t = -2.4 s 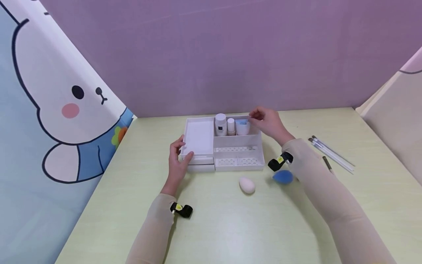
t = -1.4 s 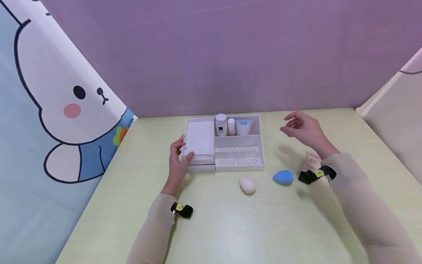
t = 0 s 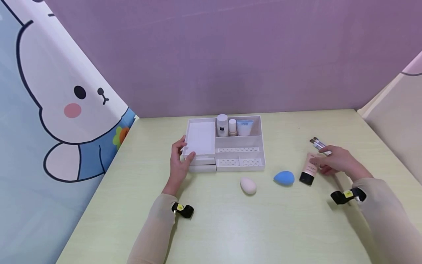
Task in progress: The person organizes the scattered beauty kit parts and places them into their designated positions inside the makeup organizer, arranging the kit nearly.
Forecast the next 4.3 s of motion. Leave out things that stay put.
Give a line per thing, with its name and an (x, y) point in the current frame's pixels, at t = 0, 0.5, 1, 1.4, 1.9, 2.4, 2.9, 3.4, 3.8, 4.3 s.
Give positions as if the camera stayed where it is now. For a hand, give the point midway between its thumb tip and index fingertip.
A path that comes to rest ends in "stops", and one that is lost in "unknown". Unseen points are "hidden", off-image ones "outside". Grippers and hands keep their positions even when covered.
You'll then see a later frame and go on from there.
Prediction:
pink BB cream tube with black cap: (309, 169) (309, 168) (309, 166) (307, 161) (302, 149) (294, 140) (282, 132) (274, 127) (269, 123) (261, 119)
right hand: (315, 156) (312, 159) (311, 154) (311, 148) (307, 135) (299, 128) (288, 120) (280, 117) (275, 112) (268, 111)

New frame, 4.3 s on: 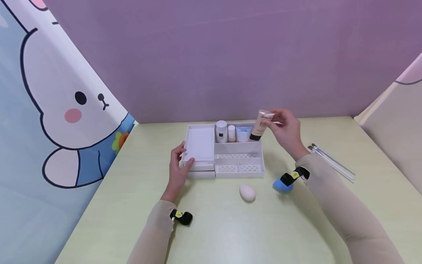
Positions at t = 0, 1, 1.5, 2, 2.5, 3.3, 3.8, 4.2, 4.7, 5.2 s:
pink BB cream tube with black cap: (260, 125) (256, 131) (255, 135) stops
right hand: (266, 117) (258, 125) (256, 130) (256, 134) (257, 132) (263, 137) (254, 156) (249, 176) (248, 194) (249, 195)

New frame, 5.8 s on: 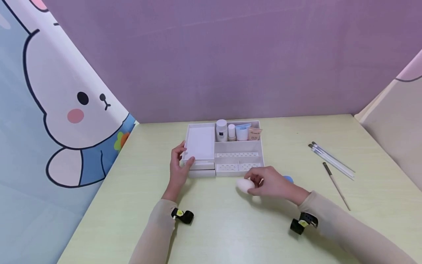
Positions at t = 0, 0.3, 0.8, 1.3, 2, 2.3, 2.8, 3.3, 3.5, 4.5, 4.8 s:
pale pink makeup sponge: (246, 186) (241, 178) (235, 168) (230, 162) (228, 165) stops
right hand: (246, 187) (242, 182) (236, 170) (232, 164) (230, 165) (230, 167) (231, 165) (244, 163) (250, 163) (279, 173) (282, 176)

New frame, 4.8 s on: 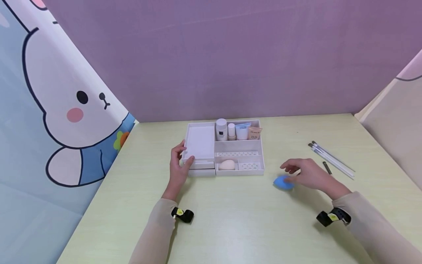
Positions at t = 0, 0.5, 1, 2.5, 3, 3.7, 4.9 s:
blue makeup sponge: (284, 182) (284, 184) (282, 183) (252, 160) (247, 162) stops
right hand: (281, 175) (281, 183) (281, 180) (253, 160) (246, 163) (246, 165) (273, 160)

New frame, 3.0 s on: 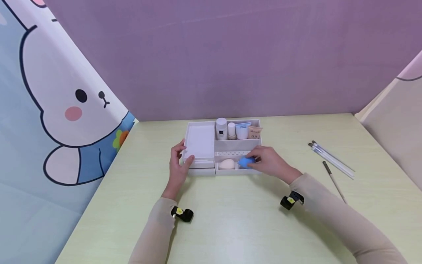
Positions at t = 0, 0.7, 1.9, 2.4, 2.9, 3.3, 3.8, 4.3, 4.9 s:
right hand: (246, 163) (246, 165) (273, 160) (294, 160) (309, 165) (320, 168) (330, 173) stops

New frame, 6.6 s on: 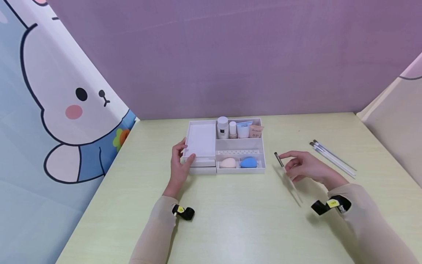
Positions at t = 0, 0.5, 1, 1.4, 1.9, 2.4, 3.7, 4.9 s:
thin beige makeup brush with dark tip: (288, 177) (273, 175) (260, 171) (248, 167) (233, 161) (218, 152) (200, 131) (194, 142)
right hand: (283, 166) (268, 164) (254, 162) (243, 158) (227, 151) (213, 141) (200, 121) (195, 129)

